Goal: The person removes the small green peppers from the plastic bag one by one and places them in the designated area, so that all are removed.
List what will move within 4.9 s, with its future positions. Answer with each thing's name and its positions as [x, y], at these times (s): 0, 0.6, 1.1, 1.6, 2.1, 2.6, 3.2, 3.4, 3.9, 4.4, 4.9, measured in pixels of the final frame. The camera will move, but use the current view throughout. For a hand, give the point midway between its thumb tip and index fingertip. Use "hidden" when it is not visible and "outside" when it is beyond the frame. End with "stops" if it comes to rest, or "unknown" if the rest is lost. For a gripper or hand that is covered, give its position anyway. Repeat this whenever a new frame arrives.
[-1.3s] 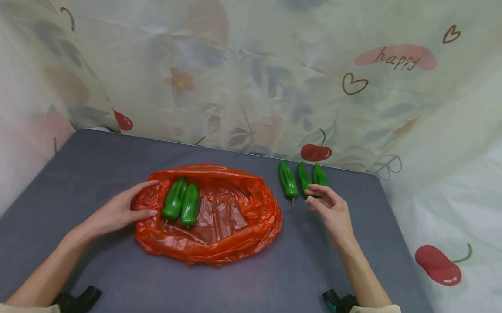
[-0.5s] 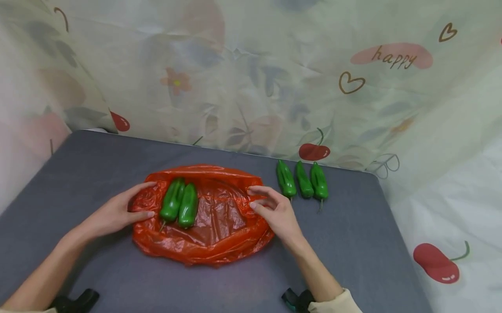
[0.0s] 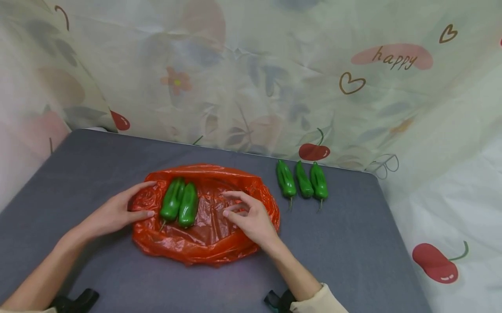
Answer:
green pepper: [187, 205] [187, 205] [187, 205] [187, 205] [193, 203] [205, 197] [217, 195] [229, 194] [260, 202] [286, 204] [305, 211]
right hand: [225, 201] [202, 204] [190, 205] [183, 204] [192, 201] [208, 196] [221, 197] [232, 197] [263, 206] [289, 209] [307, 212]

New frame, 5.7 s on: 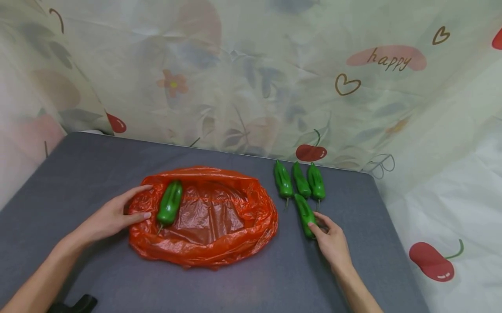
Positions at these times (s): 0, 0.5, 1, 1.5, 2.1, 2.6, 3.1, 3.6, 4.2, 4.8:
right hand: [309, 215] [311, 216] [307, 211] [281, 207] [242, 203] [213, 199] [191, 200] [182, 205] [170, 205] [161, 206]

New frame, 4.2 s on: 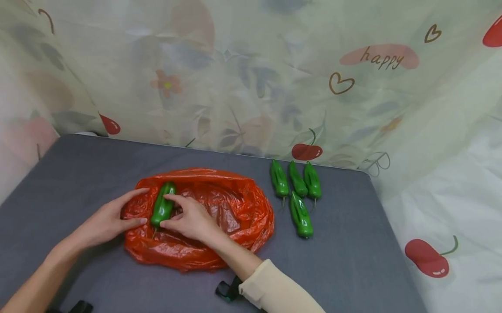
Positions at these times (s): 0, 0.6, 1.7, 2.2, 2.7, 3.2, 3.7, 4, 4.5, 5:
green pepper: [163, 205] [160, 204] [183, 201] [191, 202] [204, 207] [219, 206] [240, 207] [252, 208] [274, 210] [294, 216]
right hand: [165, 207] [156, 208] [182, 201] [192, 204] [205, 210] [221, 209] [243, 209] [254, 210] [276, 213] [294, 218]

